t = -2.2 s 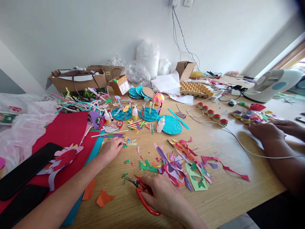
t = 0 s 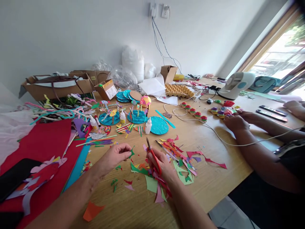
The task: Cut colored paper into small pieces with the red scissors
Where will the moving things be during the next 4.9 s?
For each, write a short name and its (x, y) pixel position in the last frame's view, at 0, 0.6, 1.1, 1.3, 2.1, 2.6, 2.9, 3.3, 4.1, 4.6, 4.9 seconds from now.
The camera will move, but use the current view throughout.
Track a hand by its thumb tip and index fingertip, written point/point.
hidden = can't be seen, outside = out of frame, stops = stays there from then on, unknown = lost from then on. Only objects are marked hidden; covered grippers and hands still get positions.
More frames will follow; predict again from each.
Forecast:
red-handled scissors: (152, 156) (142, 155) (142, 165) (143, 187) (143, 192) (147, 196) (143, 166) (138, 162) (130, 157) (133, 154) (133, 161)
green paper scrap: (132, 153) (130, 159) (127, 161) (124, 159) (131, 168) (129, 172) (122, 163) (118, 166) (123, 165) (123, 161) (120, 159)
left hand: (132, 153)/(132, 155) (129, 163)/(130, 162) (126, 164)/(124, 171) (124, 162)/(123, 168) (134, 171)/(130, 177) (131, 176)/(128, 177) (121, 165)/(123, 168) (117, 167)/(120, 167) (123, 167)/(124, 170) (123, 164)/(124, 169) (121, 160)/(121, 168)
right hand: (147, 153)/(150, 161) (130, 161)/(136, 156) (134, 169)/(140, 169) (138, 181)/(145, 188) (138, 185)/(144, 194) (141, 191)/(147, 199) (137, 173)/(139, 170) (137, 167)/(137, 167) (126, 165)/(126, 160) (122, 160)/(128, 155) (123, 164)/(129, 163)

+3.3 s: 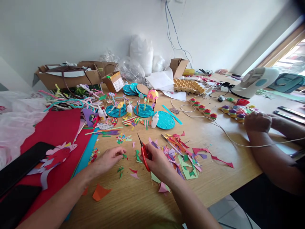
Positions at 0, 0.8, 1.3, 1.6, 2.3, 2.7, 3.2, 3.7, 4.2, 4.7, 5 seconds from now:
red-handled scissors: (144, 153) (136, 148) (141, 144) (140, 151) (137, 169) (138, 170) (139, 171) (140, 172) stops
green paper scrap: (124, 156) (130, 154) (130, 150) (128, 149) (128, 149) (128, 150) (128, 151) stops
left hand: (123, 156)/(126, 157) (130, 157)/(131, 159) (131, 153)/(131, 158) (129, 149)/(128, 156) (127, 149)/(127, 157) (128, 151)/(126, 159) (128, 152)/(127, 158) stops
right hand: (142, 157)/(143, 157) (133, 155)/(133, 150) (130, 150)/(135, 145) (130, 153)/(136, 153) (133, 165)/(139, 171) (134, 166)/(141, 172) (136, 169)/(143, 174) (137, 170)/(144, 176) stops

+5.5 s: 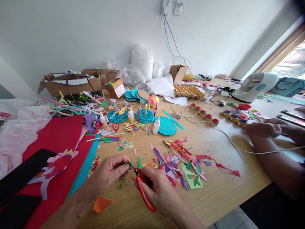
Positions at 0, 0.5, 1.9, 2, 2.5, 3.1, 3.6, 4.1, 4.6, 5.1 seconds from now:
red-handled scissors: (142, 184) (142, 184) (142, 184) (143, 184) (143, 184) (142, 185) (143, 188) (145, 176) (158, 165) (160, 163)
green paper scrap: (129, 163) (129, 164) (129, 165) (129, 165) (128, 164) (129, 166) (127, 169) (119, 146) hidden hidden
left hand: (132, 165)/(129, 174) (130, 165)/(128, 172) (131, 166)/(128, 170) (131, 166)/(128, 169) (129, 165)/(127, 168) (131, 169)/(129, 175) (128, 171)/(126, 175) (118, 148)/(119, 152) (121, 148)/(124, 150) (138, 159)/(142, 160)
right hand: (138, 181)/(146, 187) (138, 182)/(147, 188) (139, 182)/(146, 189) (140, 183)/(146, 189) (139, 183)/(147, 190) (138, 183)/(145, 190) (139, 186)/(145, 193) (142, 174)/(148, 181) (152, 161)/(156, 169) (154, 159)/(157, 166)

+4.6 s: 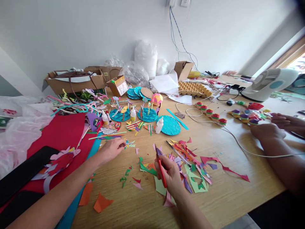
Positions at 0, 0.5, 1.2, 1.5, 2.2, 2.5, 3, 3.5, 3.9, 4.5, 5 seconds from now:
red-handled scissors: (160, 167) (162, 165) (160, 166) (160, 165) (156, 158) (152, 157) (145, 179) (143, 177) (144, 179) (145, 182) (144, 185)
narrow green paper scrap: hidden hidden hidden (142, 156) (145, 159) (141, 158) (133, 151) (137, 157) (137, 159) (134, 161) (131, 163)
left hand: (123, 147)/(126, 149) (140, 159)/(143, 160) (141, 157)/(142, 161) (141, 154)/(142, 158) (147, 161)/(146, 159) (142, 160)/(141, 166) (131, 154)/(132, 160) (135, 159)/(135, 167) (135, 159)/(134, 168) (132, 162)/(132, 169) (130, 162)/(131, 169)
right hand: (154, 162)/(158, 171) (156, 160)/(159, 167) (154, 161)/(159, 170) (155, 160)/(159, 169) (149, 161)/(152, 160) (146, 160)/(148, 160) (142, 176)/(148, 182) (141, 174)/(146, 178) (142, 177)/(149, 182) (142, 181)/(150, 186) (142, 184)/(149, 190)

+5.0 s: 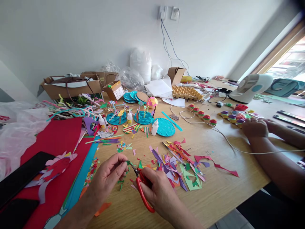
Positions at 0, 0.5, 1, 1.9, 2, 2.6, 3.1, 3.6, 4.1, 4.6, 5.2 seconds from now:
red-handled scissors: (141, 184) (141, 186) (141, 187) (141, 187) (141, 188) (141, 187) (140, 187) (141, 188) (141, 188) (144, 193) (144, 164)
narrow green paper scrap: (128, 163) (130, 164) (128, 167) (127, 169) (127, 169) (125, 167) (127, 167) (126, 168) (125, 169) (120, 163) (127, 167)
left hand: (127, 162)/(128, 168) (129, 165)/(129, 174) (127, 167)/(127, 174) (127, 169)/(125, 177) (127, 169)/(125, 176) (124, 167)/(124, 172) (127, 169)/(125, 177) (126, 168)/(125, 176) (125, 169)/(123, 174) (122, 164)/(120, 167) (129, 169)/(127, 172)
right hand: (139, 183)/(146, 188) (137, 183)/(144, 187) (137, 184)/(144, 191) (136, 185)/(143, 190) (136, 186)/(144, 191) (136, 186)/(146, 191) (136, 185)/(144, 190) (136, 186)/(146, 191) (136, 187)/(146, 193) (135, 191)/(145, 198) (133, 172)/(136, 167)

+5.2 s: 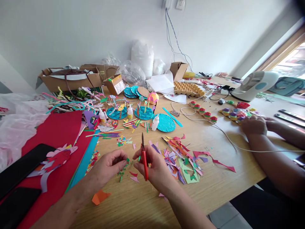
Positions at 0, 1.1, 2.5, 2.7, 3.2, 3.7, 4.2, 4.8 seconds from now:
red-handled scissors: (144, 158) (141, 162) (140, 177) (140, 179) (139, 183) (139, 178) (149, 171) (175, 152)
narrow green paper scrap: (128, 160) (125, 154) (125, 159) (124, 161) (119, 152) hidden hidden hidden
left hand: (129, 162)/(127, 165) (125, 155)/(124, 163) (123, 160)/(121, 166) (122, 162)/(119, 168) (119, 152)/(117, 157) (119, 141)/(119, 146) (119, 142)/(121, 146) (134, 161)/(139, 164)
right hand: (134, 165)/(136, 160) (132, 163)/(138, 165) (133, 176)/(144, 182) (134, 177)/(144, 183) (136, 182)/(142, 185) (136, 177)/(140, 179) (141, 173)/(149, 177) (179, 144)/(169, 154)

